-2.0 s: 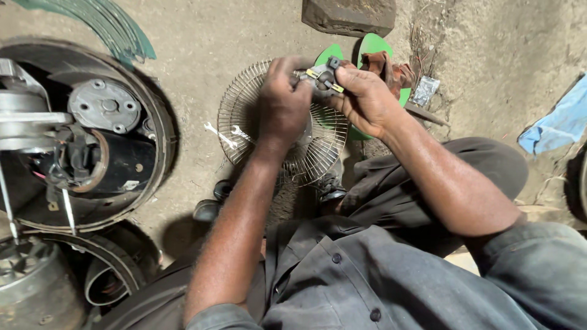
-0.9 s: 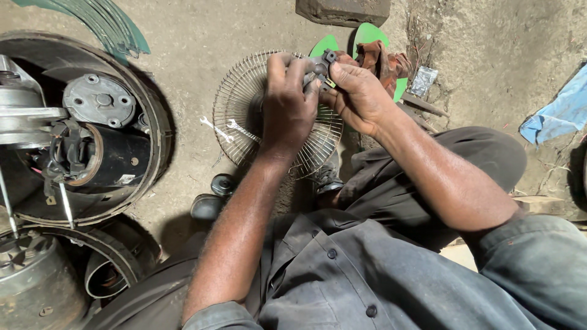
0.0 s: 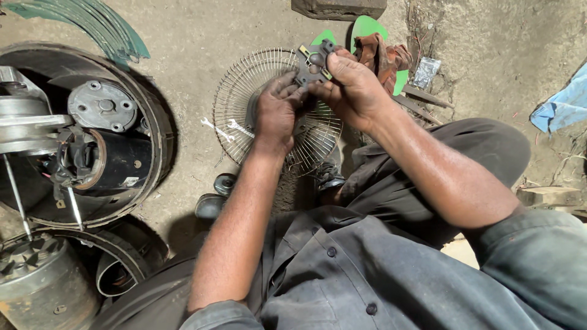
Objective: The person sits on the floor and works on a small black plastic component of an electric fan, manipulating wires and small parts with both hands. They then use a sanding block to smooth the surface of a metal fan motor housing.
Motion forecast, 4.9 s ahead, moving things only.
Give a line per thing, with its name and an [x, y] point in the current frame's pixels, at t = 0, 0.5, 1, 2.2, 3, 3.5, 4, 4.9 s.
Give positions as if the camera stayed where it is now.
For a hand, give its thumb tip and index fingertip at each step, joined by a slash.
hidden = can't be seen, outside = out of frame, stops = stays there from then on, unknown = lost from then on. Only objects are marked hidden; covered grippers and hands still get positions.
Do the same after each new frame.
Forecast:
black plastic brush holder plate: [315, 63] [309, 61] [301, 91] [299, 107] [301, 107] [301, 107] [301, 107] hidden
carbon brush set with copper wires: [269, 98] [236, 91] [160, 137] [176, 127] [141, 145] [129, 177] [148, 161] [179, 122]
grey sandpaper strip: hidden [262, 186] [262, 186] [262, 186] [262, 186] hidden hidden [273, 159]
left hand: [302, 88]/[296, 70] [233, 72]/[230, 59] [155, 113]/[148, 100] [169, 104]/[164, 93] [124, 123]/[117, 100] [103, 148]/[97, 133] [127, 132]/[126, 110] [186, 121]/[175, 107]
right hand: [333, 56]/[330, 55] [326, 55]/[311, 57] [308, 87]/[297, 93] [306, 106]/[306, 107] [271, 166]/[264, 160] [260, 197]/[256, 189] [268, 205]/[270, 200] [253, 136]/[237, 119]

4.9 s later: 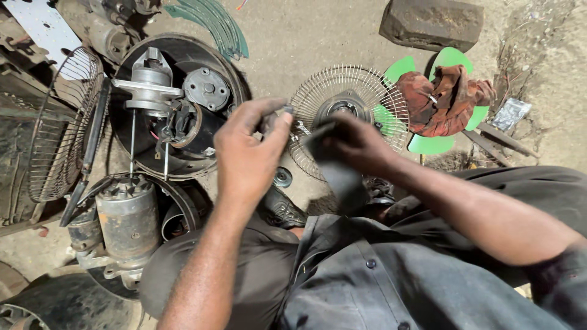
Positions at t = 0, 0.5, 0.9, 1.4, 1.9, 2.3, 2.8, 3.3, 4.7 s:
carbon brush set with copper wires: [278, 117] [280, 123] [282, 127] [301, 117] [321, 111] [338, 104] [334, 104] [325, 109] hidden
grey sandpaper strip: [338, 170] [338, 154] [319, 157] [330, 149] [349, 146] [346, 148] [345, 148] [344, 146] [331, 118]
left hand: [284, 117]/[279, 104] [301, 126]/[294, 113] [297, 125]/[295, 123] [312, 116]/[310, 107] [337, 117]/[334, 105] [328, 111]/[325, 109] [328, 111]/[326, 103] [321, 108]/[319, 102] [315, 104]/[308, 93]
right hand: [326, 143]/[317, 124] [335, 112]/[353, 94] [304, 129]/[301, 116] [324, 114]/[319, 109] [353, 101]/[344, 98] [348, 109]/[343, 90] [345, 106]/[340, 94] [336, 112]/[333, 96] [322, 134]/[332, 74]

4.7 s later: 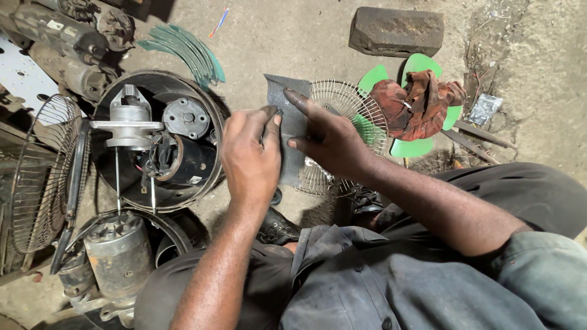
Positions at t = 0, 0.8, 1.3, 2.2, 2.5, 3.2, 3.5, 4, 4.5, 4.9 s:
grey sandpaper strip: [290, 130] [292, 120] [294, 117] [295, 116] [291, 118] [293, 103] [301, 99] [233, 138] stops
left hand: [277, 119]/[269, 110] [284, 123]/[276, 124] [288, 124]/[283, 124] [291, 125]/[284, 123] [289, 124]/[279, 129] [279, 123]/[274, 122] [287, 119]/[280, 122] [227, 139]/[225, 141] [223, 144]/[220, 145] [224, 146]/[222, 146]
right hand: [291, 145]/[288, 90] [294, 144]/[294, 90] [296, 142]/[298, 88] [297, 142]/[302, 87] [294, 141]/[303, 100] [300, 138]/[301, 83] [311, 132]/[314, 87] [236, 150]/[224, 118] [237, 150]/[223, 121] [234, 149]/[219, 118]

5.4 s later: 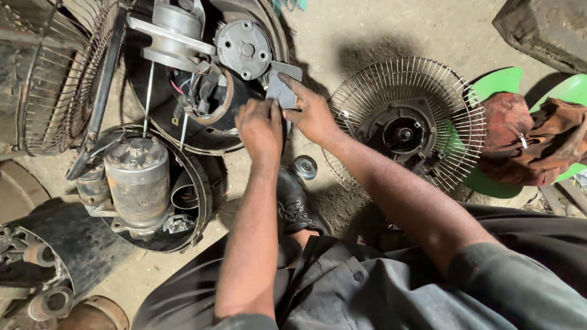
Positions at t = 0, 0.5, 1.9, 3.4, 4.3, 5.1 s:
left hand: [276, 102]/[274, 100] [283, 92]/[279, 91] stops

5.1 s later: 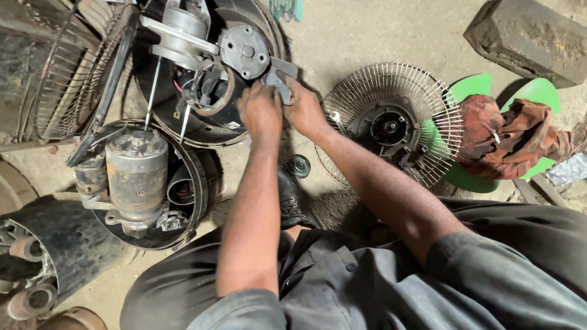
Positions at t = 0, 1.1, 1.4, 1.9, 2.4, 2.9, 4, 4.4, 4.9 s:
grey sandpaper strip: [281, 90] [276, 85] [281, 87] [283, 84] [281, 83] [279, 78] [255, 131] [270, 121] [270, 126]
left hand: [277, 93]/[273, 93] [272, 99]/[269, 97] [276, 86]/[274, 86] [277, 82]/[274, 82] [274, 80]/[272, 81] [275, 79]/[272, 80] [246, 149]/[255, 144] [258, 149]/[262, 144] [257, 158]/[260, 151]
right hand: [279, 101]/[279, 72] [281, 106]/[279, 70] [280, 102]/[277, 70] [285, 98]/[280, 71] [287, 99]/[278, 69] [286, 95]/[275, 66] [265, 150]/[253, 133] [272, 148]/[270, 136] [270, 155]/[275, 137]

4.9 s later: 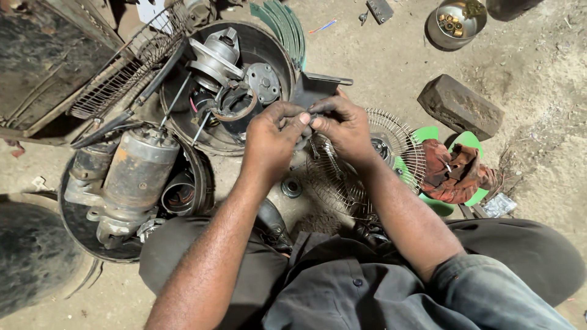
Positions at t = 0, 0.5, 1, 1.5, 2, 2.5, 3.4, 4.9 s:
carbon brush set with copper wires: [305, 128] [312, 114] hidden hidden hidden hidden hidden hidden
grey sandpaper strip: [314, 103] [315, 104] [309, 117] [311, 119] [307, 106] [306, 104] [290, 108] [289, 101]
left hand: [308, 116]/[307, 115] [311, 119]/[304, 107] [298, 115]/[297, 110] [307, 116]/[302, 107] [301, 108]/[296, 104] [302, 108]/[294, 103] [286, 108]/[281, 108] [283, 104]/[279, 106]
right hand: [310, 124]/[313, 113] [312, 118]/[317, 108] [309, 116]/[308, 102] [309, 115]/[312, 104] [300, 123]/[313, 85] [302, 124]/[316, 84] [288, 119]/[297, 93] [288, 120]/[297, 95]

